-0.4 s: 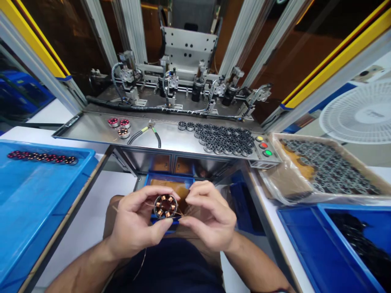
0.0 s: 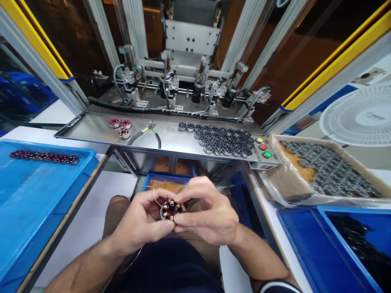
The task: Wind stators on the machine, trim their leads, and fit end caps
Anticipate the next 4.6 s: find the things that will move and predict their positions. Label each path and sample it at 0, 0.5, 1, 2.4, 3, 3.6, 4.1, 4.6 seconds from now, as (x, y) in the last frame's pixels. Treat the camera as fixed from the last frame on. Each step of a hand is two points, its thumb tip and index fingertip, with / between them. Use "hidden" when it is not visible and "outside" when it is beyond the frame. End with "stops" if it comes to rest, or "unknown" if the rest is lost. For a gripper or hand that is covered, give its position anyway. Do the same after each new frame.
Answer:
copper-wound stator: (171, 211) (171, 206) (173, 196) (179, 222) (179, 229) (181, 284) (170, 272) (125, 278)
left hand: (175, 226)/(180, 203) (178, 217)/(170, 193) (171, 216)/(175, 185) (181, 234)/(168, 208) (173, 243)/(164, 218) outside/(182, 246) (167, 272)/(178, 252) (88, 265)/(135, 228)
right hand: (175, 230)/(175, 224) (190, 215)/(185, 210) (186, 198)/(184, 201) (194, 210)/(194, 225) (191, 218)/(189, 228) (203, 278)/(196, 289) outside/(177, 281) (147, 270)/(141, 279)

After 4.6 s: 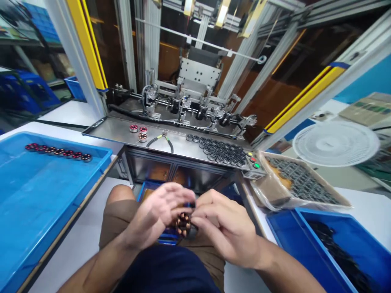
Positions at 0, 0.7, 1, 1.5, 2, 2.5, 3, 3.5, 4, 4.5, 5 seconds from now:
copper-wound stator: (183, 223) (178, 186) (182, 177) (198, 180) (196, 175) (188, 189) (190, 185) (188, 191) (185, 186) (167, 178) (158, 180)
green and black wire cutters: (162, 139) (162, 139) (162, 139) (162, 139) (162, 139) (162, 139) (162, 139) (162, 139) (162, 139) (162, 139) (173, 167)
left hand: (162, 211)/(180, 198) (178, 172)/(191, 198) (174, 183)/(174, 172) (196, 187)/(195, 175) (195, 184)/(194, 172) (185, 199)/(184, 176) (184, 191)/(195, 177) (181, 199)/(192, 185) (186, 195)/(189, 178) (169, 186)/(168, 171) (158, 185)/(158, 171)
right hand: (197, 218)/(194, 223) (190, 175)/(189, 180) (195, 171)/(193, 177) (210, 173)/(209, 178) (209, 181)/(196, 191) (187, 193)/(192, 177) (196, 187)/(199, 190) (200, 197)/(202, 189) (193, 196)/(195, 190) (190, 156)/(190, 157) unknown

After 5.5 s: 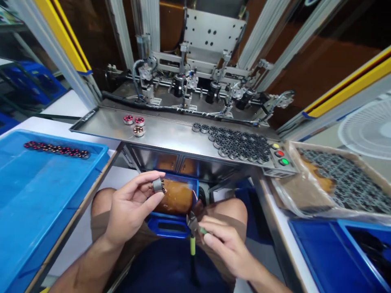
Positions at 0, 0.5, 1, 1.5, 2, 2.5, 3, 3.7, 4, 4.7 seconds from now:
copper-wound stator: (158, 186) (171, 189) (176, 194) (175, 198) (176, 199) (178, 201) (180, 206) (178, 203) (178, 202) (179, 205)
green and black wire cutters: (195, 238) (196, 221) (195, 222) (196, 225) (194, 225) (196, 226) (194, 222) (214, 231) (210, 236) (205, 234)
left hand: (160, 194)/(158, 176) (172, 196)/(171, 179) (178, 203)/(178, 184) (172, 202)/(174, 191) (170, 206)/(175, 198) (171, 209)/(177, 201) (173, 212)/(179, 204) (173, 208)/(178, 199) (168, 210)/(179, 200) (169, 214)/(180, 201)
right hand: (209, 240)/(196, 230) (194, 238)/(190, 210) (194, 241)/(186, 205) (195, 238)/(187, 205) (194, 240)/(186, 205) (196, 237)/(190, 204) (193, 236)/(188, 204) (217, 253)/(202, 213) (217, 266)/(199, 218) (211, 264)/(190, 248)

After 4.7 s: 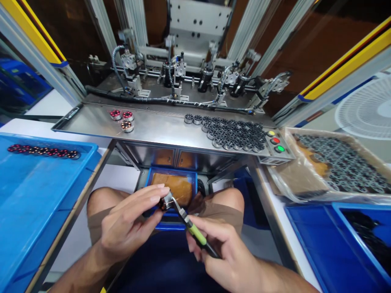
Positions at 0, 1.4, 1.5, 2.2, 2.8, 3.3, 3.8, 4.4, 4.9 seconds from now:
copper-wound stator: (166, 201) (126, 199) (115, 204) (77, 156) (81, 156) stops
green and black wire cutters: (193, 229) (184, 129) (176, 121) (160, 120) (162, 121) (160, 121) (161, 126) stops
copper-wound stator: (127, 126) (127, 126) (127, 126) (127, 126) (127, 126) (121, 123) (142, 170) (160, 184) (162, 187)
left hand: (159, 209)/(165, 197) (113, 215)/(116, 178) (106, 217)/(105, 181) (85, 154)/(80, 148) (119, 126)/(117, 122) (128, 127)/(108, 105) (142, 178)/(129, 158) (161, 190)/(142, 177) (159, 199)/(150, 167)
right hand: (203, 256)/(180, 243) (185, 147)/(180, 124) (180, 137)/(176, 117) (161, 125)/(163, 118) (161, 126)/(162, 120) (156, 125)/(160, 121) (149, 173)/(158, 183) (153, 229)/(163, 207) (185, 208)/(178, 202)

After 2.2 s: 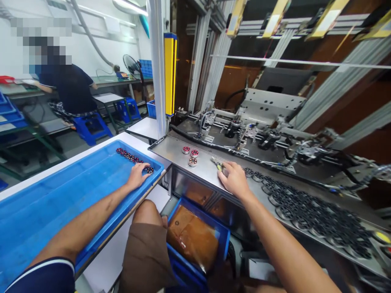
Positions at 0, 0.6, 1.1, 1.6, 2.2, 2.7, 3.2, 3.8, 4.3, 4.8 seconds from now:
green and black wire cutters: (219, 166) (220, 168) (220, 168) (231, 178) stops
copper-wound stator: (192, 161) (192, 161) (198, 164) (219, 218) (233, 241) (236, 247) (235, 256) (239, 264) (233, 261) (233, 267)
left hand: (152, 170)/(151, 164) (188, 161)/(186, 157) (201, 169)/(195, 150) (210, 222)/(213, 203) (228, 247)/(240, 234) (228, 257)/(236, 223) (235, 272)/(235, 228) (235, 277)/(244, 245) (241, 277)/(248, 250) (234, 279)/(245, 258)
right hand: (219, 171)/(221, 165) (219, 172)/(220, 166) (217, 170)/(220, 168) (238, 229)/(234, 240) (231, 292)/(229, 269) (270, 292)/(249, 275) outside (264, 283)/outside (260, 282)/(260, 291) (270, 279)/(264, 281)

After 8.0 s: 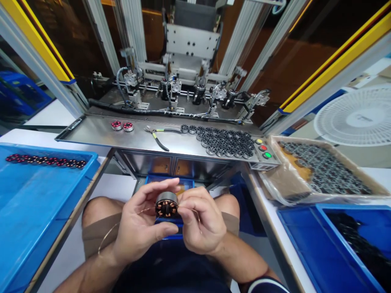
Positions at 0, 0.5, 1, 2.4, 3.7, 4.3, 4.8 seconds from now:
copper-wound stator: (167, 205) (169, 197) (169, 212) (177, 209) (177, 219) (177, 217) (178, 207)
left hand: (178, 228)/(167, 187) (157, 208)/(171, 191) (146, 224)/(167, 195) (179, 215)/(179, 202) (175, 201)/(194, 228) (172, 200)/(192, 229) (180, 223)/(173, 190)
right hand: (183, 208)/(177, 211) (182, 202)/(179, 206) (183, 212)/(179, 214) (188, 217)/(188, 210) (191, 211)/(190, 215) (189, 214)/(189, 217) (193, 195)/(192, 204)

